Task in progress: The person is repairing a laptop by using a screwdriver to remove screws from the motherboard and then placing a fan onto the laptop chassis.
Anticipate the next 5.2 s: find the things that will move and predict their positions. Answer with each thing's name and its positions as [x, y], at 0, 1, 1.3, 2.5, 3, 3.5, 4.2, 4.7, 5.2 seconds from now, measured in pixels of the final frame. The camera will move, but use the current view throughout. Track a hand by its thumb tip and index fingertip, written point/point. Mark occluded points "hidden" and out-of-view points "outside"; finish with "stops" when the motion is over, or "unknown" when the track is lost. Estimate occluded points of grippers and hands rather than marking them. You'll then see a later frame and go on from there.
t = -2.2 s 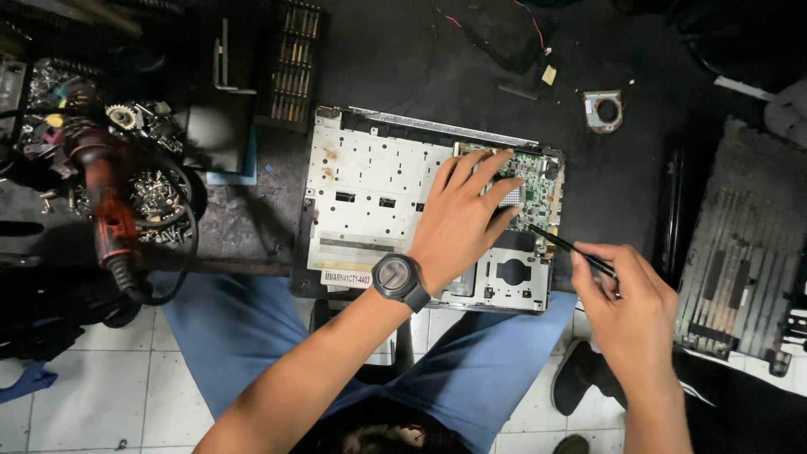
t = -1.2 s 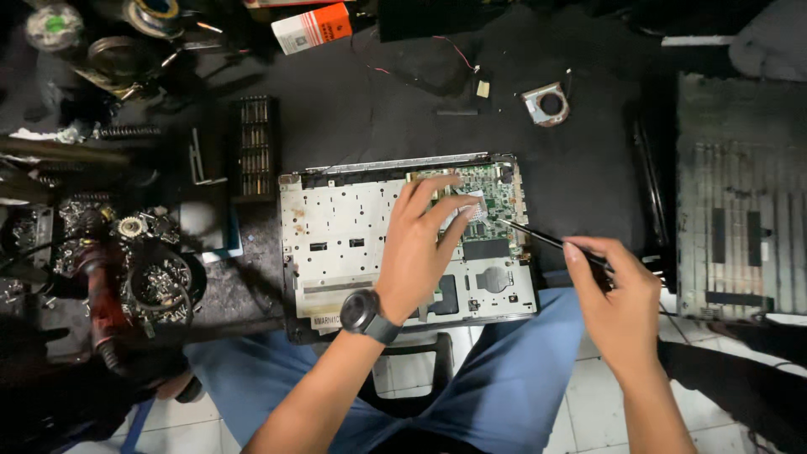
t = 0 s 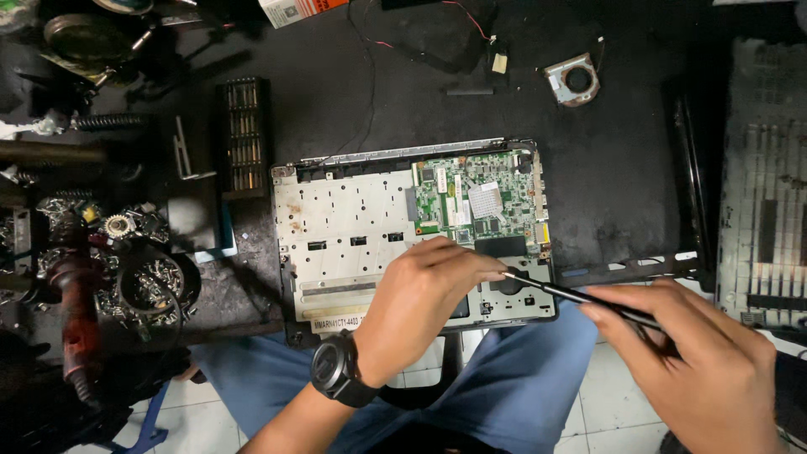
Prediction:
black precision screwdriver: [599, 303] [612, 240] [596, 229] [559, 215] [523, 214] [540, 217] [534, 201] [539, 201] [525, 199]
left hand: [492, 276]/[498, 276] [481, 215]/[486, 191] [491, 209]/[493, 184] [489, 208]/[487, 184] [514, 236]/[514, 220] [512, 224]/[517, 213] [543, 231]/[533, 217] [534, 236]/[535, 221] [471, 223]/[472, 202]
right hand: [594, 312]/[593, 292] [612, 233]/[589, 235] [589, 221]/[575, 221] [541, 213]/[538, 214] [496, 214]/[536, 211] [553, 216]/[548, 186] [520, 215]/[558, 187] [544, 229]/[539, 189] [539, 216]/[557, 195]

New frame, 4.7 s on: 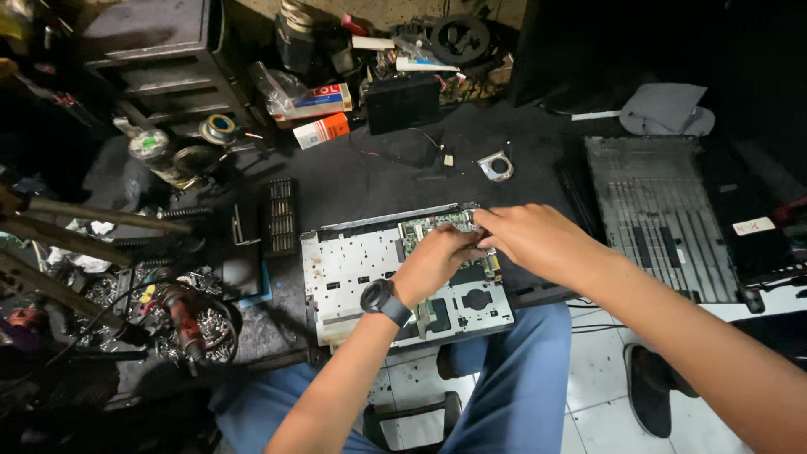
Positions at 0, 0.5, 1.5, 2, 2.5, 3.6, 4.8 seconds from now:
black precision screwdriver: [480, 231] [473, 232] [491, 196] [489, 194] [489, 195] [496, 192] [496, 194]
left hand: [482, 254]/[482, 248] [442, 252]/[441, 240] [450, 253]/[438, 234] [447, 252]/[436, 241] [446, 252]/[436, 239] [463, 277]/[447, 236] [463, 275]/[448, 235]
right hand: [486, 247]/[479, 224] [482, 240]/[493, 229] [497, 203]/[494, 197] [494, 202]/[492, 196] [493, 202]/[492, 196] [510, 193]/[505, 195] [510, 195]/[505, 197]

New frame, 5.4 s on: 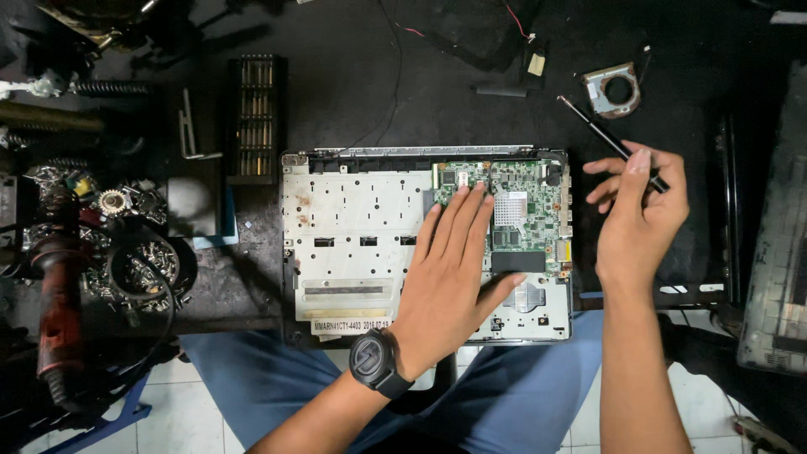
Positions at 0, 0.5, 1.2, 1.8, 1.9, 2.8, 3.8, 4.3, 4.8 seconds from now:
black precision screwdriver: [614, 144] [613, 144] [614, 145] [614, 145] [614, 145] [613, 146] [612, 202] [564, 221] [558, 220]
left hand: [525, 274]/[493, 200] [525, 273]/[496, 210] [525, 275]/[517, 208] [523, 276]/[517, 210] [524, 275]/[516, 210] [524, 275]/[498, 209] [522, 271]/[502, 201] stops
right hand: [640, 154]/[626, 151] [640, 154]/[625, 151] [640, 155]/[624, 153] [642, 154]/[626, 152] [641, 155]/[627, 152] [641, 153]/[625, 151] [631, 202]/[614, 201] [587, 226]/[576, 226] [578, 227]/[570, 222]

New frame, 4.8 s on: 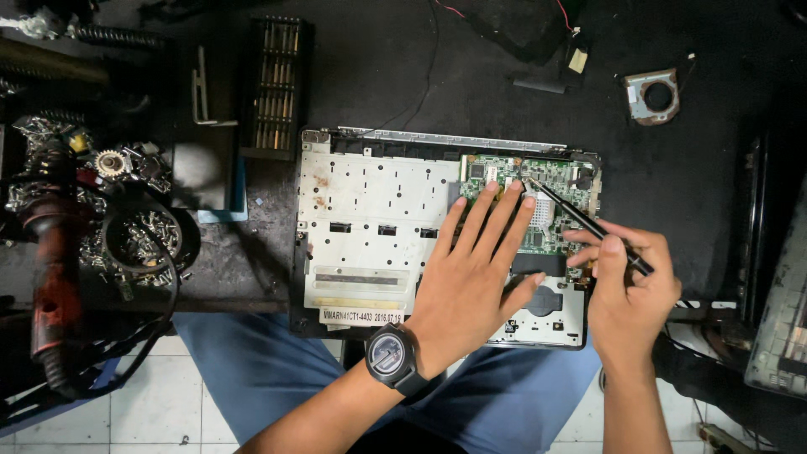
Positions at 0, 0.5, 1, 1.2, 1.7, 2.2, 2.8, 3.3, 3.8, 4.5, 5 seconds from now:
black precision screwdriver: [590, 226] [589, 226] [589, 227] [587, 227] [583, 228] [583, 229] [590, 227] [563, 178] [566, 178] [573, 166] [568, 162]
right hand: [612, 235]/[601, 229] [610, 236]/[601, 230] [609, 240]/[602, 231] [604, 240]/[601, 232] [603, 241]/[597, 232] [604, 241]/[599, 235] [603, 234]/[604, 227] [559, 173]/[591, 178] [554, 190]/[613, 157] [560, 167]/[602, 160] [555, 168]/[591, 144]

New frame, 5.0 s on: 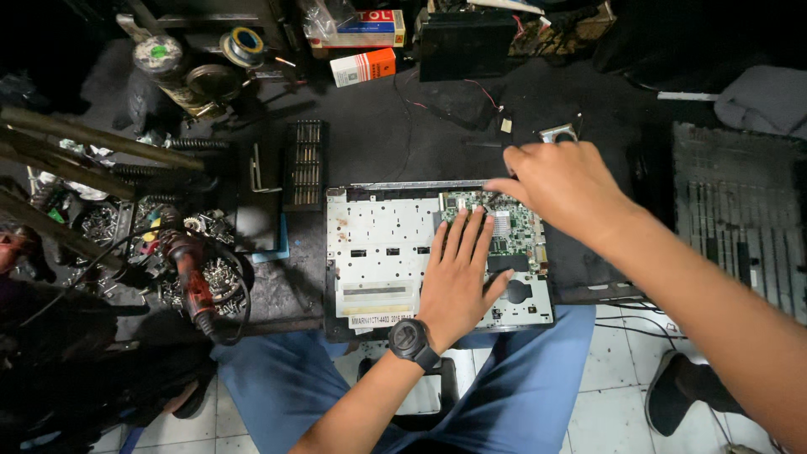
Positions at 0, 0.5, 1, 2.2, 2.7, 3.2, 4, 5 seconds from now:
black precision screwdriver: [506, 183] [506, 185] [508, 184] [613, 227] [583, 230] [569, 208] [569, 208] [597, 234]
right hand: [498, 187]/[518, 170] [504, 194]/[512, 169] [506, 203]/[508, 154] [629, 241]/[619, 224] [578, 240]/[586, 246] [525, 235]/[534, 219] [497, 232]/[510, 207] [610, 249]/[616, 246]

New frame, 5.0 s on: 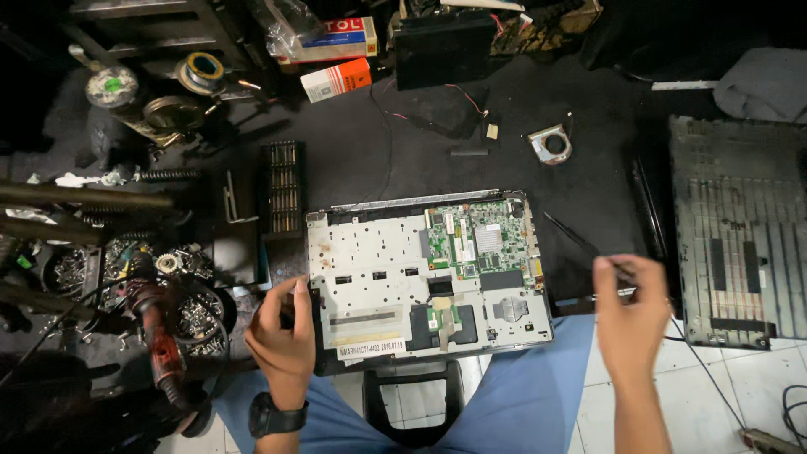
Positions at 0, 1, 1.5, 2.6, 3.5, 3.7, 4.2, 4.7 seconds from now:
black precision screwdriver: [590, 248] [635, 329] [595, 285] [610, 257] [576, 334] [584, 337] [587, 313] [584, 303]
small silver laptop cooling fan: [550, 145] [550, 145] [550, 145] [565, 220] [515, 313] stops
left hand: [299, 288]/[305, 288] [298, 286]/[302, 285] [303, 296]/[304, 284] [298, 293]/[307, 297] [301, 292]/[306, 292] [300, 291]/[301, 291] [518, 331]/[514, 302] [529, 326]/[529, 280]
right hand: [605, 263]/[612, 259] [628, 327]/[576, 315] [602, 287]/[572, 272] [559, 244]/[604, 242] [508, 338]/[548, 343] [517, 334]/[558, 340] [542, 296]/[574, 308] [538, 291]/[569, 305]

